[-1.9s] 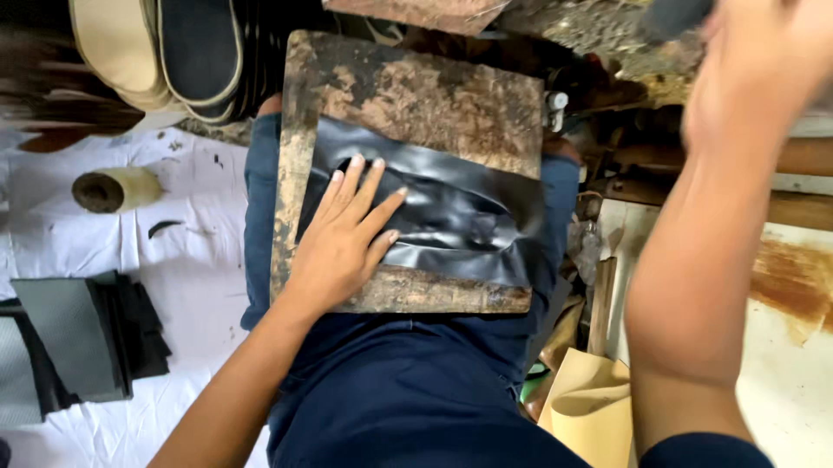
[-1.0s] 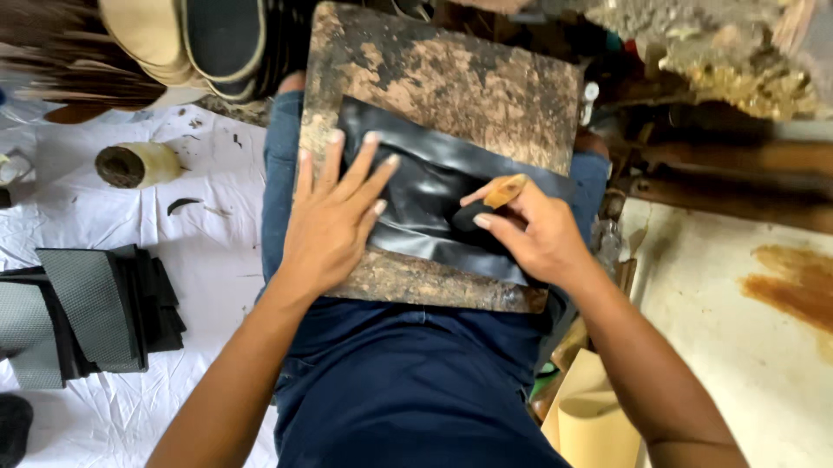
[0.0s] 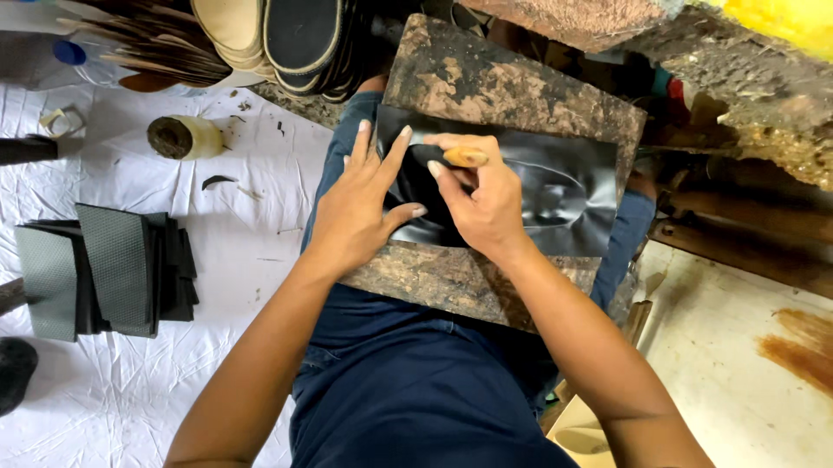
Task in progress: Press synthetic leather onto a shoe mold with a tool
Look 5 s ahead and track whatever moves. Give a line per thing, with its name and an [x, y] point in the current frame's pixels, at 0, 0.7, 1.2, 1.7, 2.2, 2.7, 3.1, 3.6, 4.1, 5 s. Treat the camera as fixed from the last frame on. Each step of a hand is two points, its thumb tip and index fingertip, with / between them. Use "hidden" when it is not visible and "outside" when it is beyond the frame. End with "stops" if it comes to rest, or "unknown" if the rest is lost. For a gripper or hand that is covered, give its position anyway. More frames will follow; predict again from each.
wooden-handled black pressing tool: [445, 156] [472, 180] [595, 201] [582, 202] [705, 200] [574, 216] [592, 250] [593, 247] [579, 251] [600, 249]
left hand: [424, 207]/[412, 134] [419, 227]/[409, 149] [494, 247]/[507, 162] [496, 239]/[504, 158] [480, 215]/[496, 161] [486, 221]/[493, 144] stops
right hand: [439, 161]/[455, 148] [461, 185]/[478, 167] [585, 216]/[591, 194] [557, 211]/[573, 209] [649, 207]/[661, 197] [581, 230]/[563, 201] [600, 262]/[586, 237] [604, 256]/[587, 233] [581, 258]/[565, 235] [601, 252]/[599, 215]

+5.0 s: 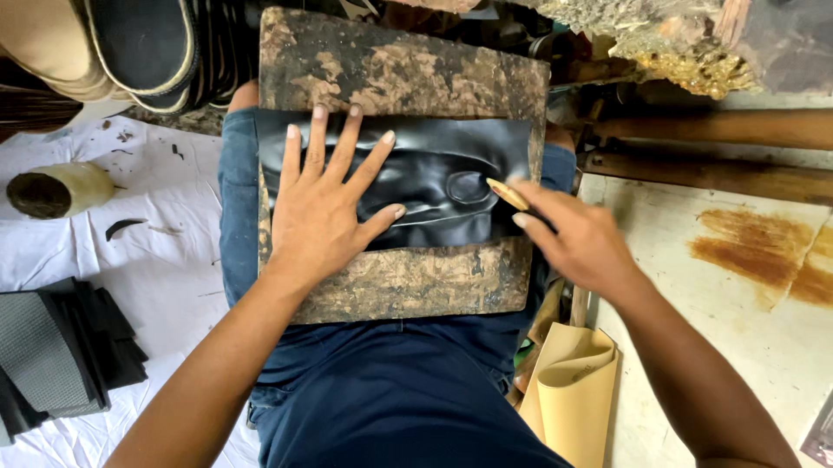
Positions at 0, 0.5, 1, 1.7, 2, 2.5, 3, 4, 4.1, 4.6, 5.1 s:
black synthetic leather sheet with sole mold: [397, 179] [397, 179] [397, 179] [397, 179] [397, 179] [397, 179] [397, 179] [398, 180] [406, 175] [412, 213] [406, 202]
wooden-handled black pressing tool: [526, 208] [515, 221] [499, 202] [399, 174] [388, 204] [390, 232] [334, 182] [517, 141] [521, 143] [533, 262] [430, 255]
left hand: [404, 209]/[390, 135] [407, 205]/[393, 132] [318, 193]/[266, 127] [323, 195]/[254, 125] [323, 194]/[256, 127] [290, 181]/[254, 132] [290, 181]/[253, 129] [305, 181]/[245, 135] [287, 151]/[256, 131] [363, 180]/[349, 136] [368, 198]/[364, 157]
right hand: [526, 212]/[517, 174] [518, 223]/[500, 194] [500, 211]/[492, 184] [401, 180]/[388, 168] [397, 209]/[385, 199] [388, 231]/[380, 224] [344, 186]/[335, 170] [502, 159]/[521, 126] [491, 180]/[507, 143] [525, 263]/[528, 227] [436, 249]/[410, 243]

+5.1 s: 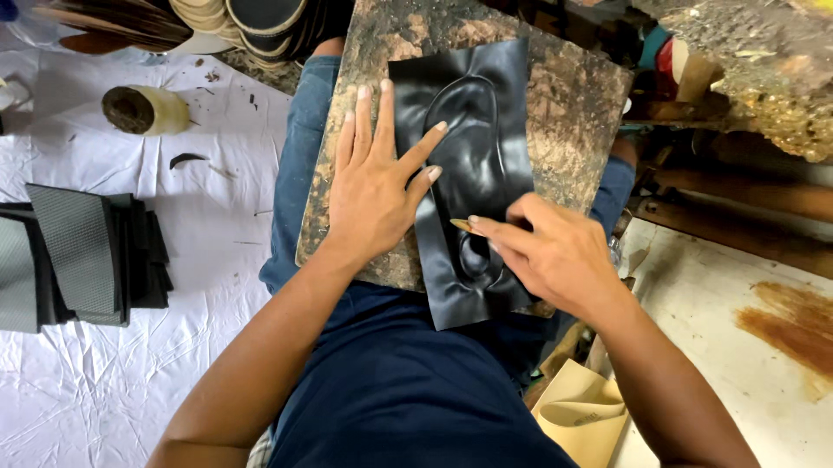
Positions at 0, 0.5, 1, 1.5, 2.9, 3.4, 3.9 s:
black synthetic leather sheet with sole mold: [466, 179] [466, 179] [466, 179] [466, 179] [503, 156] [494, 156] [494, 156]
wooden-handled black pressing tool: [484, 234] [470, 208] [472, 201] [500, 251] [538, 250] [524, 231] [508, 242]
left hand: [436, 166]/[443, 125] [429, 166]/[443, 124] [426, 168]/[443, 129] [433, 179]/[435, 130] [467, 179]/[471, 147] [466, 221]/[484, 185] [461, 221]/[473, 185]
right hand: [490, 230]/[468, 216] [475, 205]/[464, 205] [496, 206]/[469, 201] [512, 254]/[495, 238] [532, 253]/[527, 225] [527, 235]/[514, 211] [514, 253]/[499, 234]

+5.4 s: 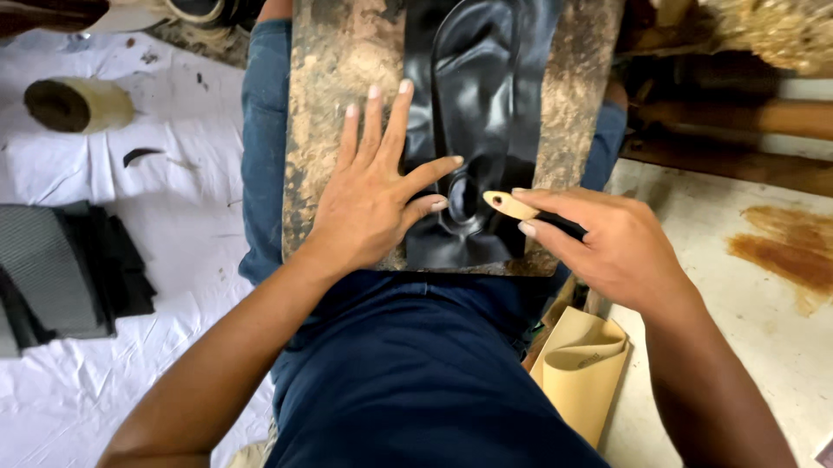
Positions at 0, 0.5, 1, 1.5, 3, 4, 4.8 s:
wooden-handled black pressing tool: [539, 217] [507, 221] [488, 221] [495, 213] [513, 233] [515, 189] [529, 105]
left hand: [441, 197]/[452, 157] [448, 204]/[458, 157] [448, 205]/[456, 154] [452, 205]/[462, 154] [450, 207]/[456, 155] [453, 207]/[428, 104] [457, 188]/[416, 88]
right hand: [528, 225]/[515, 190] [500, 223]/[480, 203] [498, 232]/[482, 223] [497, 211]/[491, 190] [504, 237]/[499, 212] [501, 193]/[500, 183] [525, 102]/[528, 87]

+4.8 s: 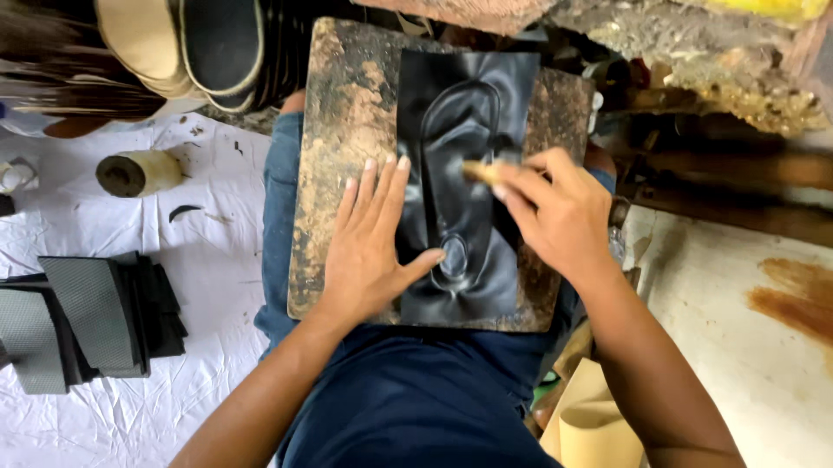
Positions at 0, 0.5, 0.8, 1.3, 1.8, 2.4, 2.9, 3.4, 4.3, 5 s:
black synthetic leather sheet with sole mold: [461, 186] [461, 186] [461, 186] [461, 186] [461, 186] [461, 186] [461, 186] [399, 221] stops
wooden-handled black pressing tool: [505, 182] [479, 173] [465, 186] [458, 176] [484, 171] [505, 136] [509, 162] [529, 209] [423, 162] [395, 204]
left hand: [444, 253]/[404, 170] [444, 258]/[402, 178] [442, 261]/[395, 182] [444, 256]/[402, 176] [445, 261]/[417, 185] [439, 266]/[422, 201] [439, 269]/[424, 210] [380, 267]/[382, 240] [430, 297]/[429, 252] [431, 293]/[428, 250]
right hand: [502, 179]/[503, 167] [475, 178]/[469, 163] [458, 180]/[459, 166] [454, 176]/[454, 161] [478, 160]/[482, 149] [500, 137]/[501, 130] [506, 150]/[505, 140] [521, 198]/[524, 184] [413, 164]/[423, 153] [387, 191]/[392, 185]

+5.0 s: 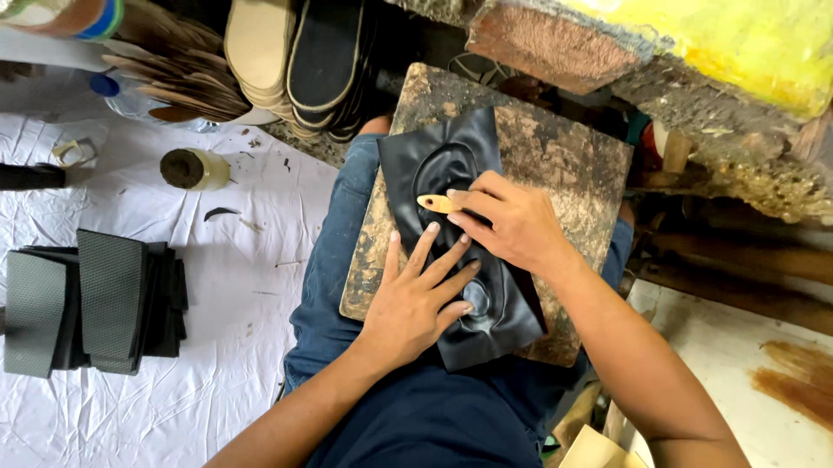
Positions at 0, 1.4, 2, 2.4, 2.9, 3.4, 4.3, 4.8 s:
black synthetic leather sheet with sole mold: [458, 237] [468, 251] [470, 247] [470, 247] [470, 247] [470, 254] [456, 236] [467, 238]
wooden-handled black pressing tool: [463, 209] [498, 224] [443, 209] [438, 223] [662, 137] outside stops
left hand: [474, 302]/[476, 262] [406, 174]/[393, 172] [396, 201]/[363, 169] [397, 201]/[368, 174] [401, 206]/[372, 172] [390, 198]/[381, 207] [380, 149]/[382, 124] [381, 198]/[385, 196]
right hand: [451, 201]/[456, 197] [504, 211]/[512, 194] [436, 210]/[436, 196] [431, 221]/[431, 214] [633, 145]/[642, 135] [543, 221]/[549, 166] [520, 295]/[513, 242] [533, 271]/[523, 249]

